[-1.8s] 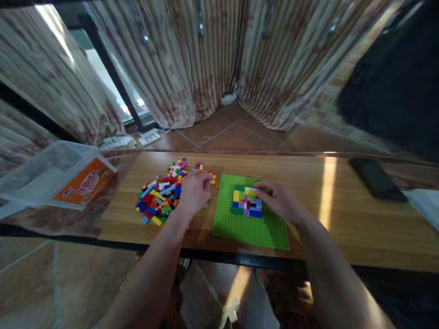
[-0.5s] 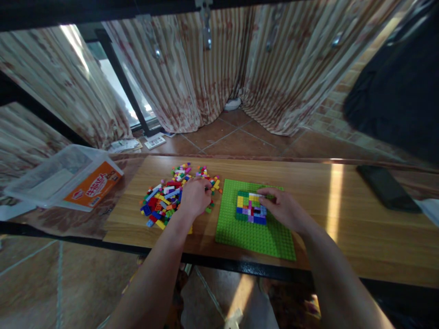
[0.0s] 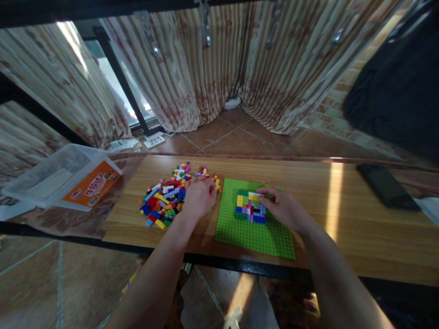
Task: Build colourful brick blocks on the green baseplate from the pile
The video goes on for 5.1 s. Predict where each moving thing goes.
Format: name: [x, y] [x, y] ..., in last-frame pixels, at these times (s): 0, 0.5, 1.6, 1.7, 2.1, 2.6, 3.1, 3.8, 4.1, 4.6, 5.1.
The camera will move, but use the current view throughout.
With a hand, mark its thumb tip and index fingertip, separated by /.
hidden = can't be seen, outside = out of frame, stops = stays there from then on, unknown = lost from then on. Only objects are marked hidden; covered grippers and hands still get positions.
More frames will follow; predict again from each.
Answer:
small yellow brick: hidden [232, 194] [254, 198] [255, 198] [254, 199] hidden hidden hidden hidden hidden hidden
left hand: [213, 189]/[215, 191] [229, 197]/[236, 194] [255, 206]/[258, 210] [255, 206]/[258, 210] [255, 206]/[259, 210] [252, 208]/[259, 203] stops

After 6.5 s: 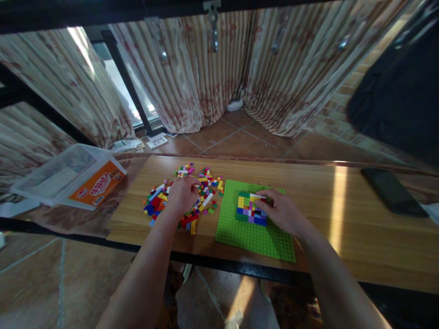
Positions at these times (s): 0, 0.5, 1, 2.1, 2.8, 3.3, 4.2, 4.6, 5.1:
left hand: [195, 187]/[201, 185] [207, 190]/[211, 190] [225, 191]/[228, 193] [249, 209]/[250, 211] [248, 207]/[252, 201] [247, 207]/[252, 200] [210, 188]/[216, 186] [209, 191]/[216, 191] [210, 191]/[215, 192]

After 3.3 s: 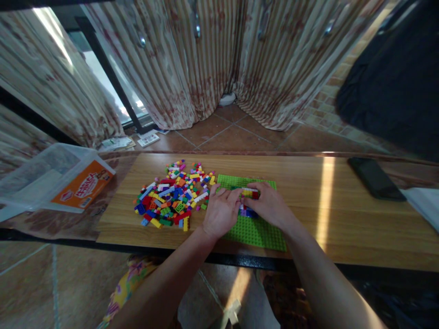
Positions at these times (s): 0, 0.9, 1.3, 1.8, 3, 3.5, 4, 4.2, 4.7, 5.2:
small white brick: hidden hidden hidden hidden [221, 191] [228, 198] [237, 201] stops
left hand: [239, 202]/[244, 194] [202, 184]/[208, 182] [201, 188]/[208, 187] [203, 187]/[208, 188] [220, 193]/[222, 195] [228, 199]/[230, 202] [237, 201]/[238, 204] stops

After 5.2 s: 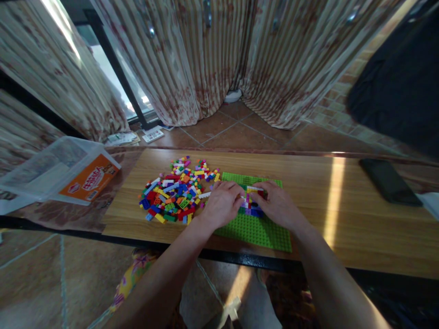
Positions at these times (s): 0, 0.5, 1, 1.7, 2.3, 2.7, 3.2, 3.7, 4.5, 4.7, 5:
left hand: [242, 199]/[243, 199] [242, 198]/[243, 199] [243, 199]/[244, 201] [240, 197]/[243, 198] [238, 198]/[242, 197] [233, 197]/[241, 194] [233, 192]/[241, 186] [264, 223]/[256, 196] [270, 226]/[256, 196] [269, 225]/[256, 195] [266, 223]/[255, 196]
right hand: [252, 193]/[251, 189] [251, 193]/[251, 189] [251, 192]/[251, 189] [247, 195]/[252, 183] [245, 194]/[249, 185] [256, 184]/[254, 184] [261, 185]/[260, 184] [260, 187]/[259, 185] [259, 187]/[258, 188] [258, 186]/[258, 187] [265, 184]/[263, 187]

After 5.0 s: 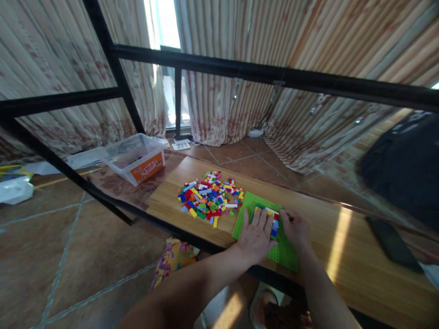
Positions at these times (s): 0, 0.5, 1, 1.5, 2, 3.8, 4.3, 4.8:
left hand: [279, 241]/[272, 217] [239, 262]/[241, 238] [207, 278]/[211, 261] [216, 284]/[219, 268] [222, 281]/[223, 268] [234, 222]/[238, 223] [234, 222]/[235, 224] [232, 225]/[233, 229]
right hand: [281, 210]/[278, 213] [278, 234]/[280, 225] [269, 254]/[275, 240] [271, 257]/[277, 241] [272, 261]/[279, 245] unknown

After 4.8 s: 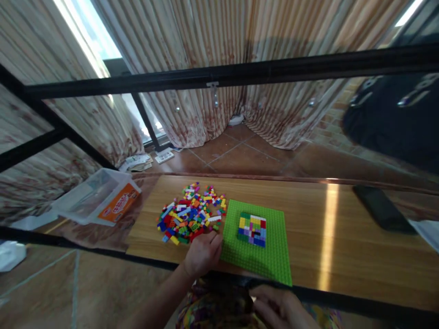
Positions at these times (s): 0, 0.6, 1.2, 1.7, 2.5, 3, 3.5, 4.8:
red brick: hidden hidden [166, 221] [221, 225] [241, 230] [242, 231] [247, 233] [250, 232]
left hand: [219, 242]/[221, 245] [193, 231]/[190, 222] [169, 219]/[169, 215] [219, 227]/[223, 223] [241, 235]/[244, 230] [243, 235]/[245, 228] [244, 237]/[248, 230] [245, 239]/[249, 231]

